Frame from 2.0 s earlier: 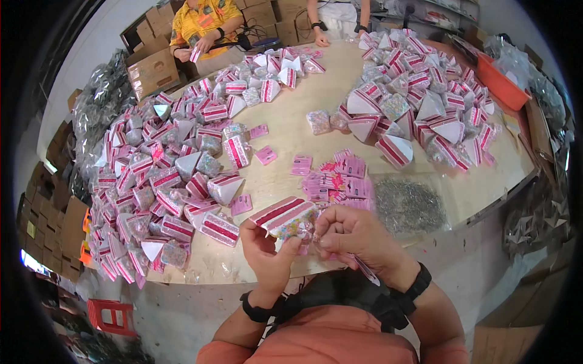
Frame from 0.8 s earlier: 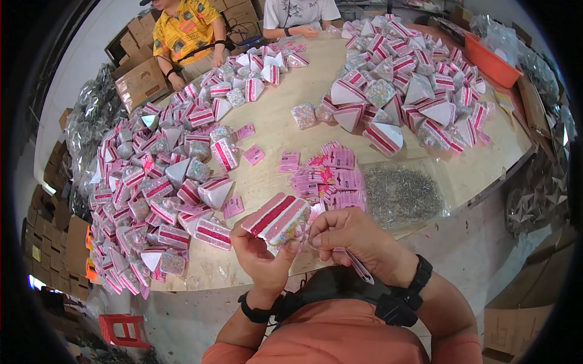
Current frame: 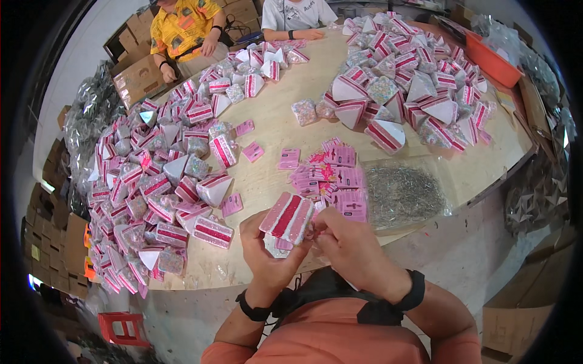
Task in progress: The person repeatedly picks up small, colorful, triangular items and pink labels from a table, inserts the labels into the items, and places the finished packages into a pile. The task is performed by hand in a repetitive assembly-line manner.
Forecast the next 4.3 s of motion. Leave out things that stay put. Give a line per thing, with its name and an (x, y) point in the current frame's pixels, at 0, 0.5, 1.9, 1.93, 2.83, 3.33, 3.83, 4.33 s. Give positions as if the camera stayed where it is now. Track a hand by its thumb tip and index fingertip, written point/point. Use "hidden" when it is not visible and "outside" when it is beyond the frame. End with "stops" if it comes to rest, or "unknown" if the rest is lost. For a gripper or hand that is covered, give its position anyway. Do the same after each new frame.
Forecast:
left hand: (308, 239)/(271, 214) (301, 237)/(271, 213) (300, 260)/(276, 218) (305, 261)/(280, 218) (350, 249)/(331, 202) (365, 270)/(378, 235) (356, 260)/(363, 229) (354, 262)/(361, 236)
right hand: (321, 236)/(321, 229) (320, 232)/(320, 229) (426, 199)/(425, 200) (426, 200)/(425, 200) (436, 216)/(442, 215) (431, 193)/(432, 186) (432, 179)/(429, 177) (436, 175)/(432, 172)

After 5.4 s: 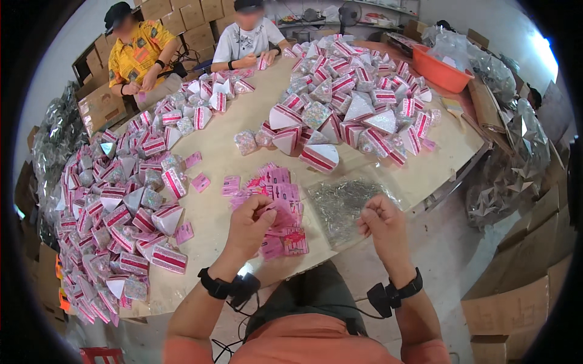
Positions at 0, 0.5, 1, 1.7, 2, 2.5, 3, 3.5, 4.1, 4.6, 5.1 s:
wrapped pink-striped cake slice toy: (320, 157) (320, 157) (320, 157) (320, 157) (320, 157) (320, 157) (320, 157) (320, 157) (313, 144) (257, 218) (235, 232)
pink card label: (279, 215) (276, 239) (278, 235) (291, 255) (295, 272) (303, 289) hidden hidden hidden hidden hidden
left hand: (278, 214)/(275, 206) (263, 231)/(267, 224) (265, 230)/(274, 219) (283, 248)/(279, 247) (280, 253)/(275, 249) (274, 269)/(275, 258) (297, 254)/(292, 263) (293, 169)/(308, 143) (295, 157)/(302, 136) (260, 234)/(267, 214) (252, 256)/(235, 221)
right hand: (364, 212)/(363, 212) (317, 230)/(318, 231) (306, 245)/(304, 246) (296, 238)/(291, 236) (288, 245)/(285, 250) (286, 264)/(284, 267) (302, 269)/(305, 260) (351, 258)/(352, 248) (369, 251)/(368, 244) (327, 255)/(322, 246) (266, 266)/(263, 252)

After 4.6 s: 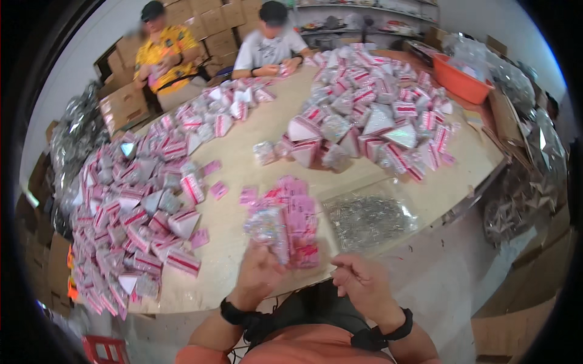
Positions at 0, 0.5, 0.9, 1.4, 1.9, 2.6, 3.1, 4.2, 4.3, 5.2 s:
wrapped pink-striped cake slice toy: (269, 231) (247, 244) (247, 242) (250, 243) (249, 240) (252, 242) (250, 244) (235, 242) (236, 242) (232, 246)
left hand: (271, 247)/(280, 227) (261, 268)/(248, 233) (265, 268)/(245, 235) (271, 268)/(244, 236) (270, 263)/(244, 236) (274, 265)/(243, 237) (251, 259)/(245, 239) (240, 258)/(227, 238) (240, 258)/(227, 238) (247, 264)/(218, 241)
right hand: (335, 271)/(331, 262) (273, 280)/(271, 266) (271, 272)/(271, 263) (275, 268)/(276, 259) (283, 267)/(280, 259) (283, 269)/(283, 260) (275, 269)/(274, 261) (257, 272)/(256, 258) (257, 272)/(256, 258) (262, 272)/(264, 266)

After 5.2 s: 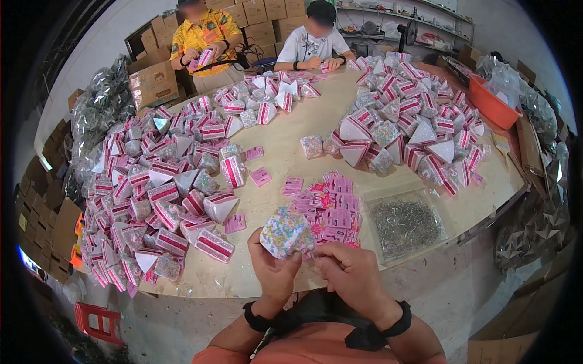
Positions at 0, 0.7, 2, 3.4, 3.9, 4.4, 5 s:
wrapped pink-striped cake slice toy: (286, 234) (290, 235) (296, 243) (295, 242) (176, 163) hidden hidden
pink card label: hidden (337, 290) (340, 284) (322, 277) (205, 175) hidden hidden
left hand: (299, 253)/(269, 227) (303, 254)/(271, 227) (309, 260)/(279, 230) (309, 256)/(287, 235) (172, 167)/(163, 166) (262, 246)/(256, 230) (299, 264)/(295, 246)
right hand: (319, 262)/(319, 257) (325, 253)/(316, 255) (330, 255)/(320, 256) (315, 262)/(318, 255) (378, 235)/(376, 233) (400, 233)/(400, 229) (412, 219)/(415, 216)

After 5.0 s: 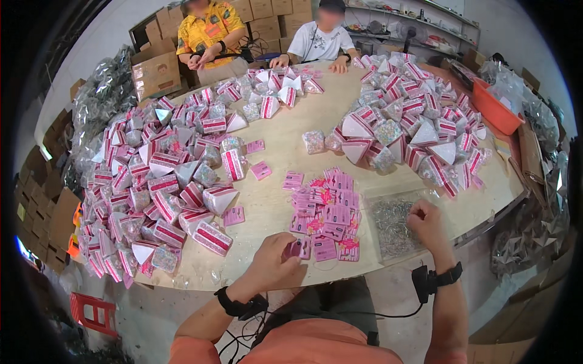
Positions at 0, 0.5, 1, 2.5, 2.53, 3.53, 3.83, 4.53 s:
pink card label: (293, 180) (295, 180) (298, 181) (301, 191) (301, 190) (302, 195) (304, 192) (325, 206)
left hand: (297, 259)/(294, 240) (289, 187)/(286, 181) (294, 167)/(289, 168) (299, 175)/(296, 180) (298, 176)/(295, 180) (299, 178)/(296, 182) (300, 175)/(297, 180) (322, 189)/(318, 192)
right hand: (412, 218)/(415, 216) (411, 212)/(410, 213) (404, 213)/(403, 208) (404, 225)/(405, 224) (404, 224)/(405, 224) (410, 213)/(411, 216) (415, 208)/(412, 211) (412, 201)/(411, 203)

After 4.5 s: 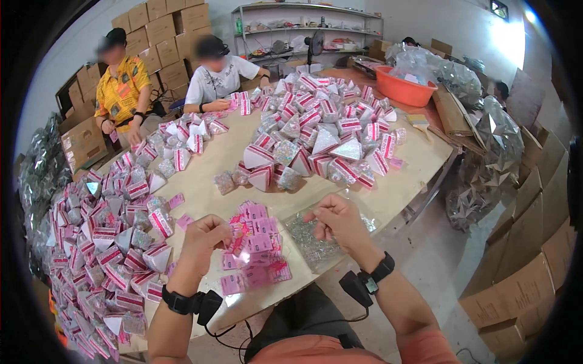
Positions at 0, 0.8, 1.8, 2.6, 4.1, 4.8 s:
pink card label: (236, 240) (248, 246) (256, 252) (260, 255) (265, 273) hidden
left hand: (228, 227)/(227, 231) (246, 233)/(247, 238) (257, 243)/(259, 244) (250, 244)/(249, 244) (263, 259)/(260, 266) (347, 174)/(337, 158)
right hand: (316, 210)/(317, 212) (282, 238)/(282, 232) (271, 237)/(274, 236) (267, 239)/(267, 237) (268, 268)/(269, 260) (322, 255)/(319, 250)

